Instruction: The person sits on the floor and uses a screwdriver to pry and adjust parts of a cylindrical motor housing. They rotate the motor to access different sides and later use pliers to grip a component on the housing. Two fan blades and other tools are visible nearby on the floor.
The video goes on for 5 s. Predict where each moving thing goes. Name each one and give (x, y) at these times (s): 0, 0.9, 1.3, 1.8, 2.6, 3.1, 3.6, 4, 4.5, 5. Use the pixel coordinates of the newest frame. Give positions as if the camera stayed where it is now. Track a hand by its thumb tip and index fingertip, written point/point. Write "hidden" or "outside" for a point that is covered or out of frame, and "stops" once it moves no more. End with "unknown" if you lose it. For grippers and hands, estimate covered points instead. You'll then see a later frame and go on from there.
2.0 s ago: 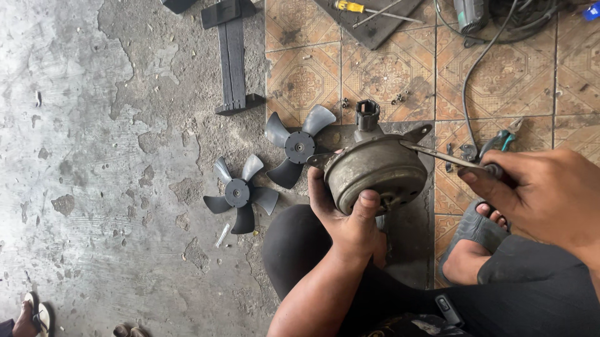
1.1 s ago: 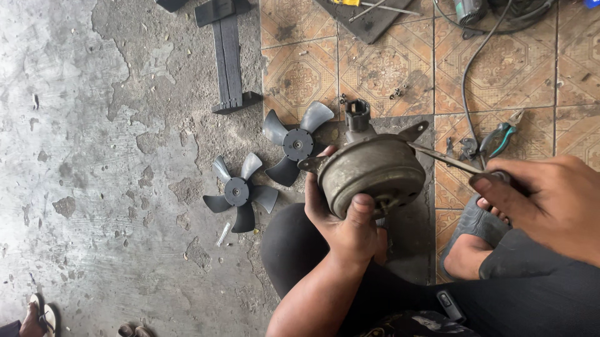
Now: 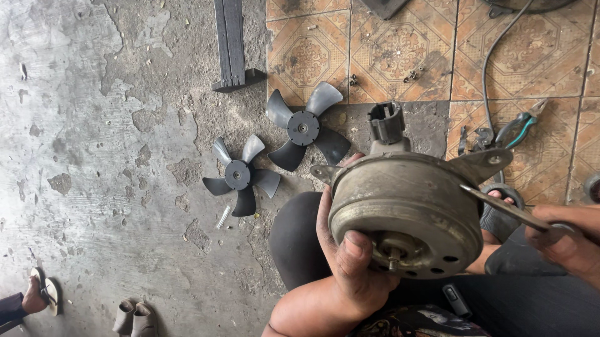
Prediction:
cylindrical metal fan motor: (405, 211) (412, 231) (412, 227) (406, 222) (383, 211) (361, 171) (417, 191) (441, 241) (438, 254) (432, 242)
flathead screwdriver with dark red handle: (542, 225) (538, 224) (532, 219) (525, 209) (490, 202) (568, 192) (591, 153) outside outside outside
left hand: (351, 238)/(358, 160) (420, 288)/(316, 223) (429, 296)/(327, 216) (433, 266)/(342, 208) (398, 258)/(312, 205) (355, 182)/(316, 161) (395, 209)/(367, 165) (389, 259)/(367, 195) (371, 271)/(381, 205) (336, 251)/(395, 219)
right hand: (523, 231)/(519, 239) (534, 240)/(545, 228) (528, 235)/(538, 228) (507, 223)/(529, 220) (466, 215)/(508, 210) (520, 202)/(534, 195) (522, 194)/(514, 164) (525, 206)/(510, 216) (520, 215)/(523, 236) (521, 194)/(514, 215)

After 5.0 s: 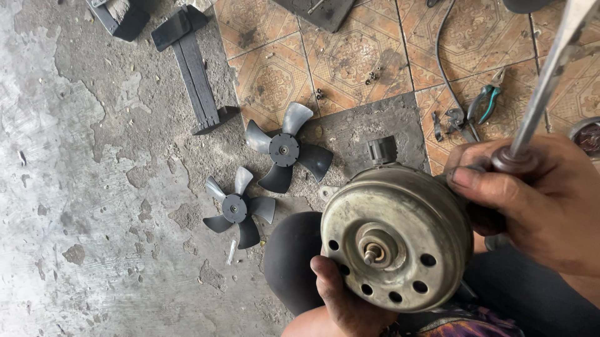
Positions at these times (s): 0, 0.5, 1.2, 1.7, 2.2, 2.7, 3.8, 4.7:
cylindrical metal fan motor: (397, 238) (390, 233) (342, 246) (347, 263) (338, 241) (333, 233) (334, 202) (316, 234)
flathead screwdriver with dark red handle: (530, 122) (537, 191) (483, 215) (451, 226) (441, 214) (434, 209) (429, 198) (443, 211)
left hand: (313, 265)/(365, 221) (345, 265)/(335, 193) (342, 303)/(294, 217) (360, 324)/(305, 245) (351, 300)/(287, 223) (340, 284)/(286, 221) (328, 252)/(277, 205) (351, 273)/(271, 226)
right hand: (463, 176)/(463, 198) (447, 202)/(442, 202) (496, 222)/(492, 218) (441, 236)/(459, 236) (433, 227)/(455, 232) (419, 231)/(433, 203) (430, 237)/(445, 224) (473, 240)/(454, 212)

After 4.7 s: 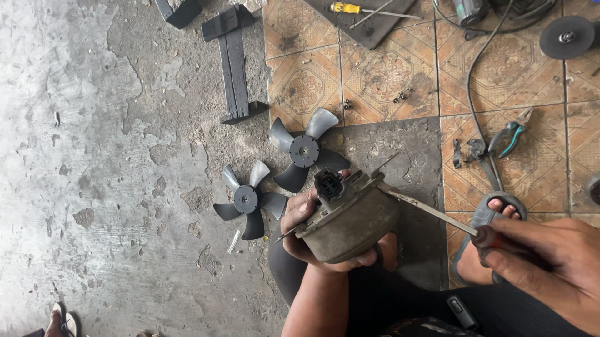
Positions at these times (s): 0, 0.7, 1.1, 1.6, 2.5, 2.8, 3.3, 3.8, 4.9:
cylindrical metal fan motor: (349, 221) (344, 205) (339, 197) (336, 186) (347, 226) (348, 224) (345, 223) (351, 224) (352, 208)
flathead screwdriver with dark red handle: (467, 229) (442, 223) (432, 221) (424, 209) (449, 256) (448, 256) (446, 254) (450, 254) (439, 238)
left hand: (376, 264)/(308, 206) (380, 237)/(289, 217) (358, 230)/(281, 204) (329, 212)/(292, 184) (314, 259)/(318, 187) (318, 262)/(324, 190) (312, 254)/(323, 185) (332, 269)/(321, 194) (318, 234)/(320, 181)
right hand: (496, 261)/(478, 233) (455, 256)/(458, 253) (446, 254)/(447, 254) (434, 236)/(435, 241) (457, 285)/(474, 292) (455, 287)/(464, 306) (461, 281)/(468, 290) (458, 281)/(471, 289) (436, 267)/(440, 267)

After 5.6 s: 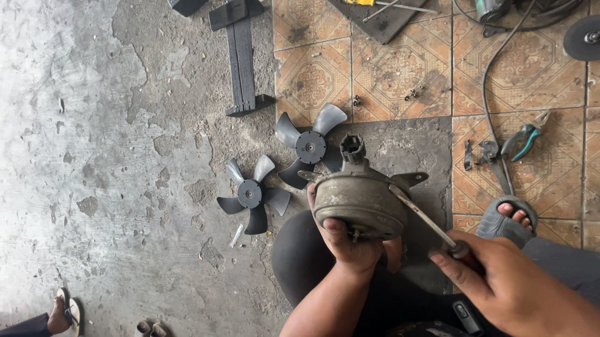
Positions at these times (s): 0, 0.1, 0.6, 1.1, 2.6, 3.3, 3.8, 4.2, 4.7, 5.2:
cylindrical metal fan motor: (359, 204) (359, 197) (354, 190) (361, 195) (363, 194) (362, 196) (365, 198) (365, 192) (364, 194) (362, 201)
flathead screwdriver with dark red handle: (444, 237) (449, 228) (454, 222) (455, 221) (446, 215) (442, 221) (447, 218) (448, 218) (446, 223) (443, 227)
left hand: (324, 227)/(322, 178) (323, 219)/(324, 175) (318, 211)/(327, 169) (327, 219)/(322, 170) (349, 205)/(337, 166) (341, 210)/(323, 174) (325, 250)/(330, 174) (356, 204)/(327, 173) (355, 203)/(326, 174) (346, 217)/(326, 177)
right hand: (431, 261)/(445, 264) (442, 258)/(452, 259) (454, 252)/(475, 266) (453, 248)/(485, 271) (436, 239)/(452, 241) (430, 240)/(443, 230) (442, 242)/(454, 240) (437, 241)/(447, 224) (434, 244)/(449, 238) (430, 245)/(445, 235)

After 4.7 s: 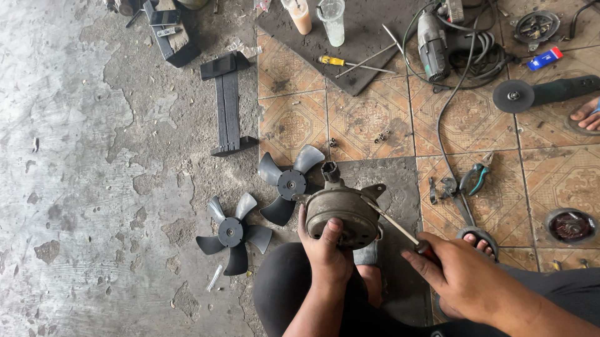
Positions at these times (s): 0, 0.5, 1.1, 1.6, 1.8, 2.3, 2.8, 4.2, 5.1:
cylindrical metal fan motor: (341, 217) (339, 222) (338, 226) (340, 214) (339, 215) (334, 202) (367, 193) (435, 238) (432, 226)
flathead screwdriver with dark red handle: (412, 240) (410, 244) (406, 249) (409, 238) (410, 236) (400, 227) (485, 147) (570, 217) (549, 201)
left hand: (332, 223)/(307, 202) (325, 233)/(307, 203) (317, 250)/(299, 209) (322, 219)/(308, 197) (317, 223)/(302, 200) (303, 204)/(309, 190) (314, 194)/(330, 169) (393, 244)/(377, 204) (424, 249)/(399, 199)
right hand: (403, 258)/(416, 255) (400, 260)/(413, 252) (393, 265)/(404, 252) (395, 252)/(406, 233) (398, 253)/(411, 235) (390, 246)/(405, 240) (451, 209)/(445, 180) (499, 207)/(495, 221) (499, 203)/(483, 207)

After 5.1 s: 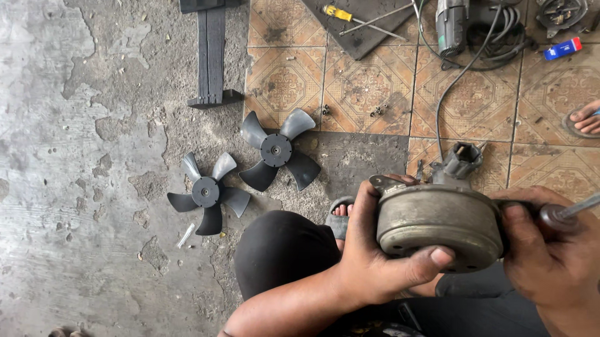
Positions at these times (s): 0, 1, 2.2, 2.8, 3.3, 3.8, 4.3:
cylindrical metal fan motor: (439, 225) (477, 207) (488, 212) (446, 211) (433, 210) stops
flathead screwdriver with dark red handle: (570, 212) (570, 185) (575, 191) (575, 212) (559, 209) (553, 203) (548, 204)
left hand: (441, 261)/(410, 192) (394, 232)/(429, 176) (409, 235)/(434, 173) (456, 255)/(421, 169) (441, 236)/(405, 168) (439, 232)/(406, 166) (434, 229)/(396, 167)
right hand: (512, 205)/(491, 205) (546, 201)/(523, 193) (539, 202)/(523, 210) (522, 208)/(505, 215) (503, 211)/(493, 219) (496, 210)/(486, 221) (497, 211)/(485, 220)

